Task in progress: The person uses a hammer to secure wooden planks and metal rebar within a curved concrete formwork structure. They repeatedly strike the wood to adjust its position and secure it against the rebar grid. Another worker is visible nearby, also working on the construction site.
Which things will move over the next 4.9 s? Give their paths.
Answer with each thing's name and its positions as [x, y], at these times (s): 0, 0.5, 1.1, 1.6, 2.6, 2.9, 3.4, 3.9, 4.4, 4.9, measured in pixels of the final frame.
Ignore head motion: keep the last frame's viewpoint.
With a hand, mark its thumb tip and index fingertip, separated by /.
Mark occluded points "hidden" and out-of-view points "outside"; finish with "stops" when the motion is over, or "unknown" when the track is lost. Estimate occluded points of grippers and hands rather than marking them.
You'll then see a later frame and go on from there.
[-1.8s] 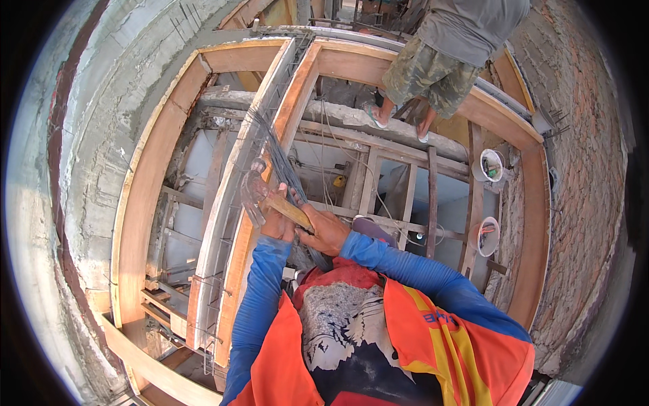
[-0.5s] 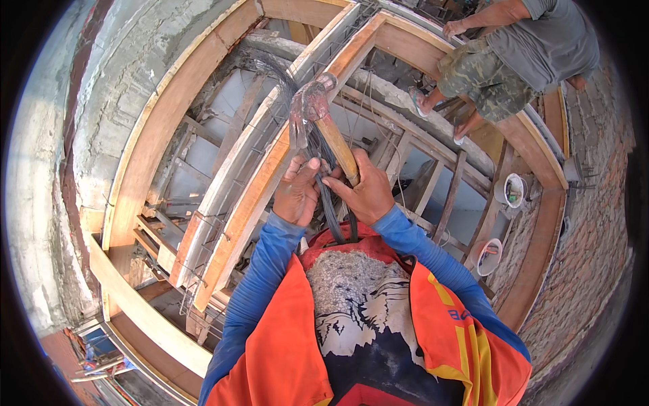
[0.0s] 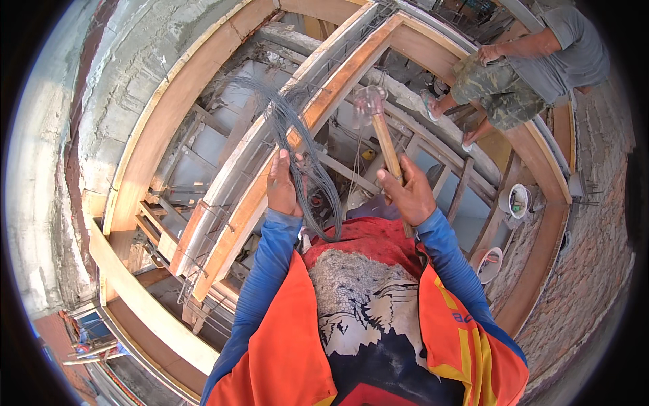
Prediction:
claw hammer with wooden handle: [383, 137] [488, 171] [425, 147] [268, 92] [239, 121] [255, 162] [268, 103] [305, 127] [434, 138] [381, 83]
bundle of gray tie wire: [296, 152] [214, 143] [164, 130] [158, 130] [173, 149] [167, 157] [221, 167] [252, 142] [188, 224] [211, 221]
left hand: [283, 155]/[292, 149] [201, 144]/[210, 137] [152, 130]/[160, 122] [161, 137]/[174, 121] [189, 145]/[201, 138] [167, 153]/[182, 141] [215, 161]/[237, 161] [253, 142]/[270, 146] [192, 215]/[191, 223] [237, 182]/[232, 182]
right hand: [379, 172]/[382, 168] [479, 166]/[475, 168] [420, 180]/[428, 174] [262, 144]/[276, 132] [247, 166]/[251, 164] [265, 188]/[271, 190] [254, 129]/[255, 141] [293, 133]/[298, 145] [427, 138]/[428, 148] [374, 86]/[374, 99]

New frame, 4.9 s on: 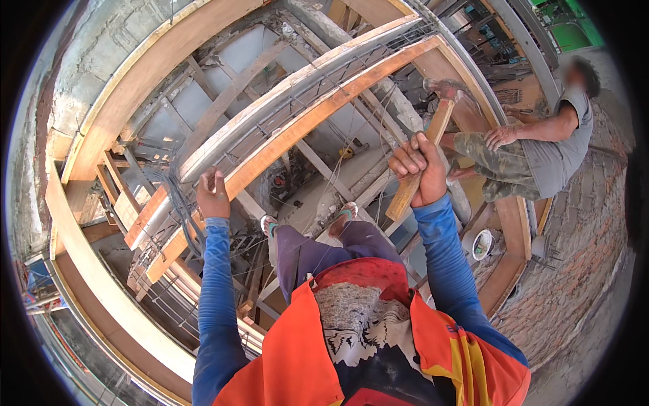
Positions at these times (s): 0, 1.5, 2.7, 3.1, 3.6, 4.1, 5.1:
claw hammer with wooden handle: [433, 134] [437, 122] [375, 164] [362, 195] [448, 178] [474, 115] [474, 131]
left hand: [221, 173]/[214, 169] [388, 135]/[385, 141] [368, 132]/[387, 133] [287, 67]/[305, 69] [379, 102]/[382, 114] [409, 179]/[404, 192] [416, 178]/[406, 184]
right hand: [425, 133]/[420, 147] [409, 138]/[405, 140] [400, 168]/[412, 147] [367, 207]/[371, 192] [433, 191]/[435, 177] [454, 132]/[446, 125] [454, 148]/[447, 139]

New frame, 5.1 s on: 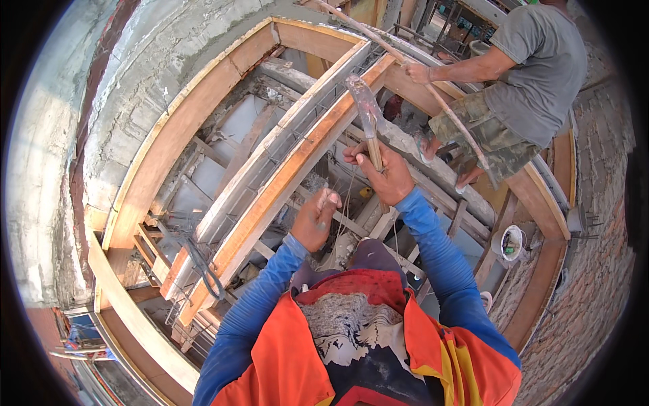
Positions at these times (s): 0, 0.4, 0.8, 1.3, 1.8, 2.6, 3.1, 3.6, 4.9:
claw hammer with wooden handle: [370, 132] [360, 142] [328, 172] [315, 127] [313, 120] stops
left hand: [335, 197]/[335, 205] [331, 195]/[333, 208] [321, 196]/[326, 207] [233, 270]/[245, 274] [242, 252]/[245, 259] [266, 210]/[257, 206] [263, 209]/[257, 207] [262, 211]/[258, 212] [265, 215]/[258, 213]
right hand: [358, 157]/[354, 152] [354, 164]/[351, 156] [325, 195]/[321, 185] [319, 140]/[324, 136] [340, 144]/[344, 136] [426, 303]/[425, 302] [418, 280]/[416, 278] [412, 278]/[411, 276] [411, 229]/[410, 226]

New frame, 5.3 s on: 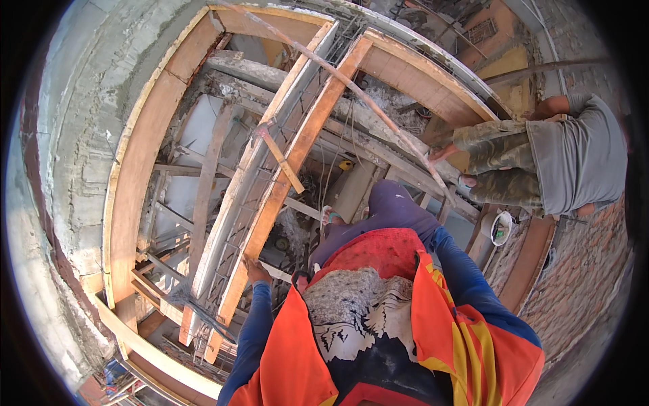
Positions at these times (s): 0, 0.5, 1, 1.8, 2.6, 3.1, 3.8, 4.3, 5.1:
claw hammer with wooden handle: [280, 157] [280, 157] [280, 157] [280, 157] [268, 154] [361, 97] [408, 87] [380, 44] [350, 26]
left hand: [255, 260]/[248, 256] [257, 251]/[262, 256] [328, 154]/[328, 168] [381, 119]/[376, 110] [285, 238]/[292, 242] [312, 92]/[315, 98] [322, 23]/[320, 27] [327, 23]/[323, 24] [329, 33]/[335, 27]
right hand: [407, 223]/[404, 215] [409, 175]/[405, 166] [439, 196]/[432, 190] [398, 106]/[397, 102] [275, 169]/[277, 157] [367, 111]/[367, 106] [408, 97]/[407, 99] [378, 48]/[371, 50] [342, 26]/[344, 27]

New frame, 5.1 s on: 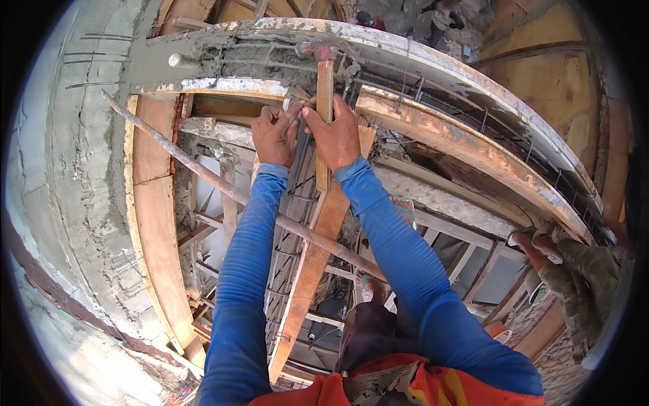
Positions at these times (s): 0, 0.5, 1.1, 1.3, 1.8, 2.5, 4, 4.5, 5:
claw hammer with wooden handle: [324, 101] [340, 114] [327, 155] [330, 154] [325, 154] [310, 168] [289, 153] [318, 176] [292, 148]
left hand: [293, 120]/[299, 105] [298, 113]/[302, 97] [294, 112]/[300, 97] [294, 110]/[299, 97] [293, 109]/[292, 94] [283, 122]/[267, 110] [280, 117]/[267, 105] [293, 120]/[280, 107] [281, 120]/[272, 109]
right hand: [308, 109]/[315, 105] [322, 125]/[324, 123] [302, 172]/[310, 159] [308, 168]/[313, 161] [306, 169]/[307, 161] [300, 165]/[301, 160] [275, 153]/[281, 146] [292, 167]/[291, 159] [279, 148]/[275, 149]

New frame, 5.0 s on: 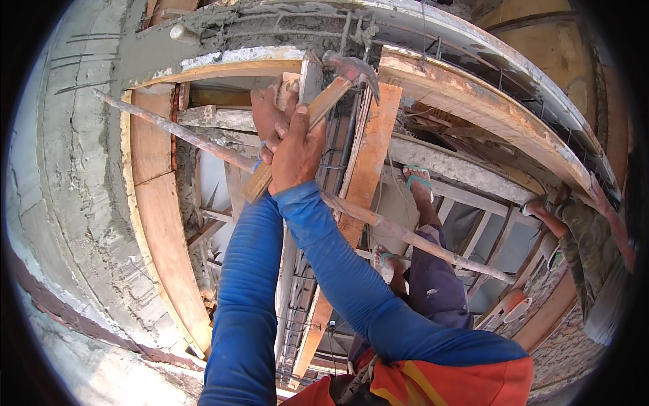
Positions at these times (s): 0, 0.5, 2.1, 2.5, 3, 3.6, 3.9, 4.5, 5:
claw hammer with wooden handle: [320, 107] [341, 136] [352, 116] [321, 108] [458, 232] [450, 248] [407, 287] [296, 298] [310, 316]
left hand: [296, 88]/[283, 79] [281, 88]/[277, 83] [274, 91]/[269, 94] [268, 88]/[263, 92] [284, 262]/[284, 261] [327, 270]/[322, 268] [315, 290]/[316, 287] [340, 367]/[345, 365] [338, 341]/[344, 339]
right hand: [303, 110]/[298, 113] [328, 120]/[315, 123] [328, 110]/[316, 114] [312, 97]/[306, 105] [435, 230]/[437, 219] [452, 244]/[451, 229] [417, 276]/[417, 259] [320, 283]/[310, 272] [376, 355]/[377, 344]

